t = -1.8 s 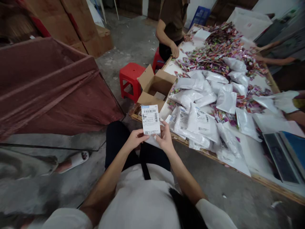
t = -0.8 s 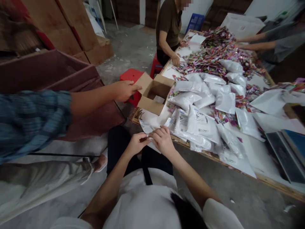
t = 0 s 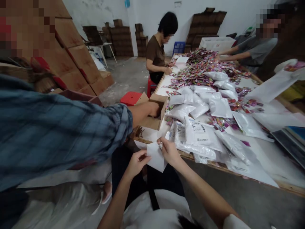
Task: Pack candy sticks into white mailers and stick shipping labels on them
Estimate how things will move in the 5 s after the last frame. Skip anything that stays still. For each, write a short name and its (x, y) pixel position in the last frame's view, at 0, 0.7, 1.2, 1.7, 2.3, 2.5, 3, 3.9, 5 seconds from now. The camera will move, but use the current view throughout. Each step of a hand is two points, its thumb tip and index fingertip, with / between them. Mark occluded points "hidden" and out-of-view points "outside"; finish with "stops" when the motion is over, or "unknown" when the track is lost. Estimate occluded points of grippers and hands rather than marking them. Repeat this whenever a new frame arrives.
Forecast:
shipping label: (155, 155) (157, 140) (160, 147) (215, 108) (264, 128) (258, 132) (268, 141) (228, 142) (229, 144)
white label backing paper: (158, 162) (161, 164) (159, 157) (148, 166) (169, 164) (168, 165) (170, 158) hidden hidden
filled white mailer: (234, 147) (234, 147) (234, 147) (234, 147) (234, 147) (234, 147) (234, 147) (235, 146) (232, 153)
left hand: (153, 157)/(152, 156) (156, 159)/(156, 149) (155, 152)/(154, 145) (139, 166)/(136, 162) (169, 168)/(169, 167) (167, 170)/(166, 168) (202, 173)/(208, 165) (215, 155)/(226, 153) unknown
right hand: (159, 143)/(157, 146) (157, 154)/(157, 146) (165, 134)/(164, 136) (238, 104)/(235, 105) (286, 137)/(275, 137) (272, 145)/(263, 140) (283, 155)/(273, 152) (236, 161)/(232, 152) unknown

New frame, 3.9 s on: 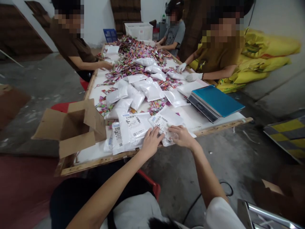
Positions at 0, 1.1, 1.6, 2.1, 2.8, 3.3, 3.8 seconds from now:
shipping label: (163, 123) (163, 125) (163, 125) (163, 125) (161, 122) (158, 123) (154, 122)
filled white mailer: (168, 124) (169, 131) (169, 131) (169, 131) (168, 126) (163, 126) (162, 122)
strip of shipping labels: hidden hidden (73, 109) (85, 123) (91, 129) stops

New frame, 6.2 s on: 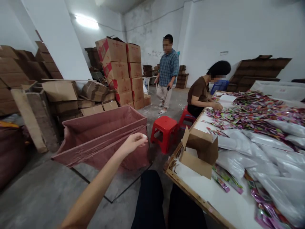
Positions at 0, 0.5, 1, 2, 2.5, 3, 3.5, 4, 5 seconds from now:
labeled white mailer: hidden hidden hidden (254, 123) (130, 121) hidden hidden hidden hidden
filled white mailer: (234, 163) (234, 163) (234, 163) (234, 163) (234, 163) (234, 163) (230, 158) (236, 157) (233, 182)
filled white mailer: (286, 194) (286, 194) (286, 194) (286, 194) (286, 194) outside outside outside (293, 213)
left hand: (147, 139)/(145, 139) (129, 138)/(128, 140) (123, 183)/(122, 185) unknown

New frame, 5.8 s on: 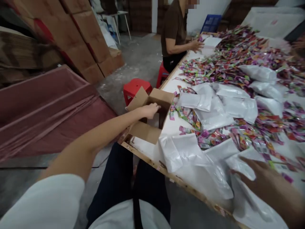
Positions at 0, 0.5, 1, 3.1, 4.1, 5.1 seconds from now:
strip of shipping labels: (154, 121) (154, 121) (154, 116) (140, 139) (142, 144) (148, 151)
filled white mailer: (181, 153) (181, 153) (181, 153) (181, 153) (177, 152) (175, 144)
filled white mailer: (250, 175) (186, 170) stops
shipping label: hidden hidden hidden (213, 228) (175, 149) hidden
left hand: (151, 118)/(156, 110) (150, 121)/(153, 115) (151, 106)/(153, 109) (142, 157)/(142, 152) (138, 164)/(138, 157) (141, 188)/(145, 169)
right hand: (232, 171)/(233, 160) (222, 187)/(218, 175) (213, 180)/(209, 168) (218, 218)/(219, 212) (186, 159)/(193, 146) (154, 171)/(156, 159)

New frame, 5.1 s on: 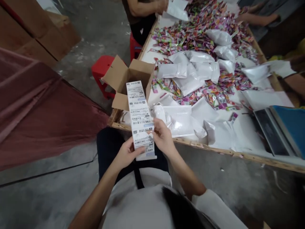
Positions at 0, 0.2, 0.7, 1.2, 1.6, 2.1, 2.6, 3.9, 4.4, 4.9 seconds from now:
strip of shipping labels: (141, 119) (131, 122) (135, 123) (131, 115) (132, 122) (136, 123) (141, 126) (126, 115) (132, 117) (131, 116)
filled white mailer: (203, 113) (203, 113) (203, 113) (203, 113) (203, 113) (203, 113) (203, 113) (203, 113) (203, 113) (221, 116)
filled white mailer: (176, 121) (176, 121) (176, 121) (176, 121) (175, 123) (167, 113) stops
filled white mailer: (221, 134) (221, 134) (221, 134) (221, 134) (221, 134) (223, 131) (181, 121) (181, 123) (182, 123) (182, 128)
shipping label: (144, 144) (136, 147) (142, 149) (159, 129) (167, 119) (166, 116) stops
shipping label: hidden hidden hidden hidden (139, 140) (142, 143) (145, 145) (231, 140) (189, 123) (189, 128)
left hand: (143, 147)/(141, 136) (137, 135)/(140, 133) (141, 131)/(140, 130) (140, 130)/(137, 130) (139, 133)/(137, 132) (144, 135)/(140, 132) (147, 140)/(145, 137) (139, 129)/(135, 132) (143, 133)/(140, 133) (144, 131)/(140, 131)
right hand: (150, 133)/(150, 123) (147, 144)/(141, 145) (152, 147)/(150, 142) unknown

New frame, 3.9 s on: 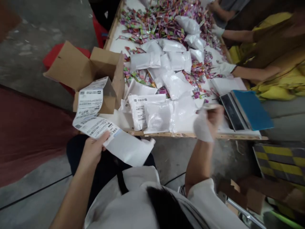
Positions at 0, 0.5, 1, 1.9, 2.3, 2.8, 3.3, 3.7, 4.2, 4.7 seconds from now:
strip of shipping labels: (93, 118) (101, 119) (100, 118) (111, 123) (100, 123) (99, 117) (98, 112) (101, 120) (102, 115) (107, 119)
filled white mailer: (184, 113) (184, 113) (195, 104) (147, 103) (147, 103) (147, 103) (147, 103) (145, 100) (150, 103) (150, 103)
filled white mailer: (176, 85) (176, 85) (176, 85) (176, 85) (176, 85) (176, 85) (176, 85) (176, 85) (181, 82) (157, 106)
shipping label: (203, 126) (167, 115) (168, 121) (168, 121) (168, 121) (168, 121) (168, 121) (168, 121) (168, 121) hidden
shipping label: hidden (113, 137) (112, 133) (121, 151) (116, 152) (115, 140) (132, 110) (139, 98) (140, 105) (140, 105)
left hand: (113, 131)/(109, 135) (118, 136)/(116, 135) (118, 132)/(116, 132) (128, 157)/(128, 149) (115, 129)/(115, 128) (113, 127)/(115, 126) (116, 130)/(117, 129) (116, 134)/(116, 133) (116, 129)/(114, 129) (121, 132)/(120, 131)
right hand: (196, 110)/(194, 106) (160, 119)/(162, 109) (203, 101)/(204, 101) (127, 134)/(126, 125) (134, 146)/(130, 150) (130, 141)/(124, 139) unknown

